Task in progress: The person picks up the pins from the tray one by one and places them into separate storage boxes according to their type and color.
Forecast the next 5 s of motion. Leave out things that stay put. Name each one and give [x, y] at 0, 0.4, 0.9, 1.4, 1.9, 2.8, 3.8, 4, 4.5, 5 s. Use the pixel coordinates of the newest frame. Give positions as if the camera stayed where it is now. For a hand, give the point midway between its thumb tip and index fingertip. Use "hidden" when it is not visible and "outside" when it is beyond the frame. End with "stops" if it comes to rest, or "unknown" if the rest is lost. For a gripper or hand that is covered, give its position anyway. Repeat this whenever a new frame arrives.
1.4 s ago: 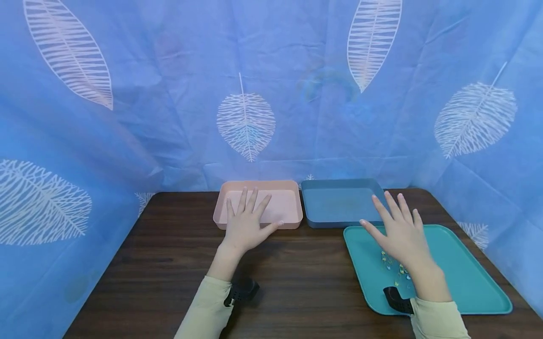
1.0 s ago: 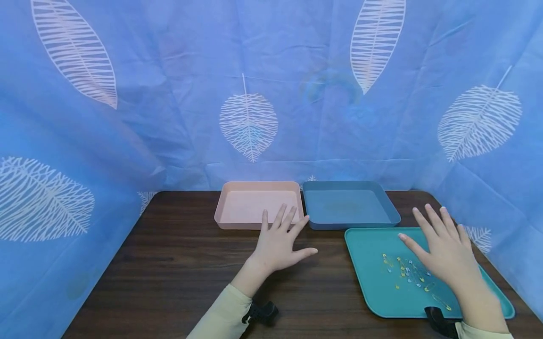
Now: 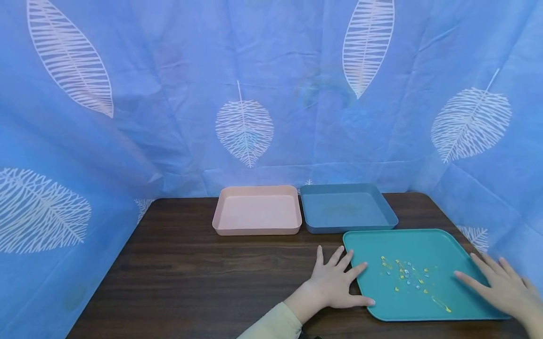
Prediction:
teal flat tray: [425, 273] [425, 273] [421, 274] [408, 275] [382, 276] [328, 276] [309, 276] stops
left hand: [378, 282] [378, 285] [372, 285] [358, 286] unknown
right hand: [473, 264] [469, 269] [471, 275] [457, 278] [436, 286] [384, 296] [362, 290] [358, 287] [340, 265] [335, 257]

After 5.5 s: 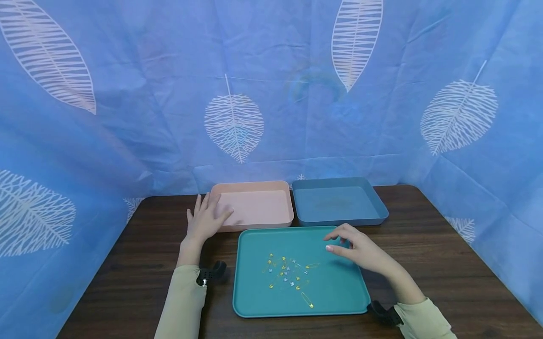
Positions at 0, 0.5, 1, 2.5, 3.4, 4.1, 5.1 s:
gold safety pin: [311, 266] [311, 266] [311, 266] [315, 266] [302, 248] [284, 225] [263, 208]
right hand: [332, 245] [325, 246] [323, 258] [326, 268] [314, 252] [297, 225] [274, 205]

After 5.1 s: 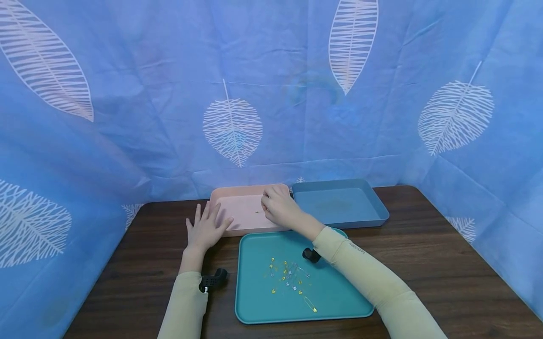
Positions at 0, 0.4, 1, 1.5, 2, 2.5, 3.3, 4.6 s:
gold safety pin: [261, 211] [255, 206] [245, 198] [238, 195] [237, 197] [237, 203] stops
right hand: [274, 208] [266, 203] [256, 196] [248, 189] [244, 187] [250, 190] [261, 192] [283, 226]

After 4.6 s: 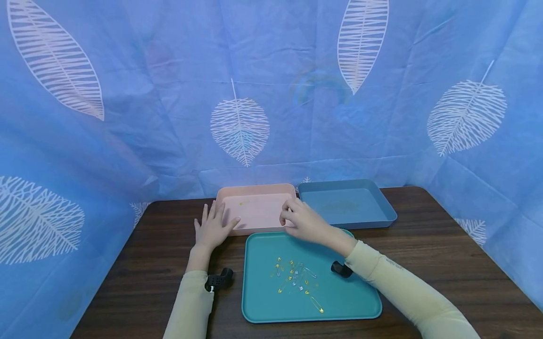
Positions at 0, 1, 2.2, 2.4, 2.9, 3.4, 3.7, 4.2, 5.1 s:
gold safety pin: [279, 261] [278, 261] [279, 256] [279, 255] [279, 253] [277, 243] [276, 236] [272, 224] [265, 205]
right hand: [290, 225] [284, 260] [292, 257] [293, 257] [292, 252] [289, 241] [287, 233] [282, 220] [275, 203]

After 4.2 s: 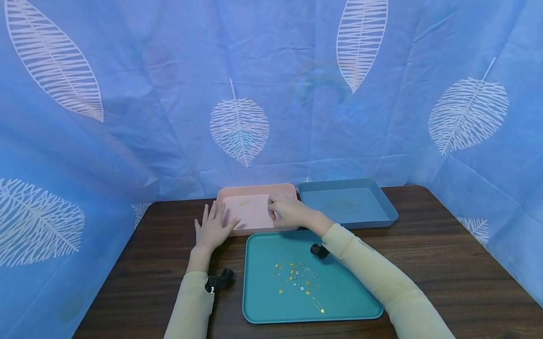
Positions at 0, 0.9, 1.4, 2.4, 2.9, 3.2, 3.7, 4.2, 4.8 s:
gold safety pin: [272, 224] [265, 205] [261, 199] [260, 196] [259, 198] stops
right hand: [282, 220] [275, 203] [270, 196] [269, 189] [269, 188] [269, 189] [267, 191] [271, 199] [272, 216]

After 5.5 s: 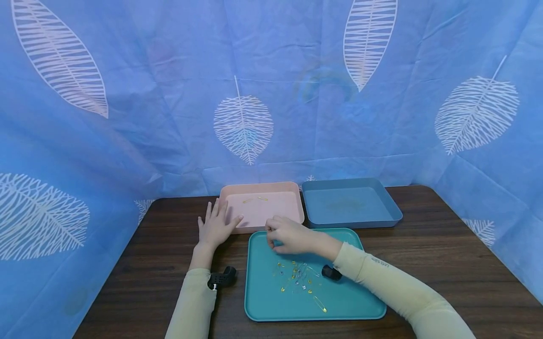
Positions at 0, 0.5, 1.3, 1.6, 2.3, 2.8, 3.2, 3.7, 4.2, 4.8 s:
gold safety pin: [277, 269] [277, 269] [276, 271] [275, 267] [278, 254] [278, 236] [277, 223] [275, 213] [275, 203] [272, 197]
right hand: [278, 249] [282, 270] [284, 271] [281, 267] [281, 252] [284, 234] [283, 222] [281, 211] [281, 202] [279, 194]

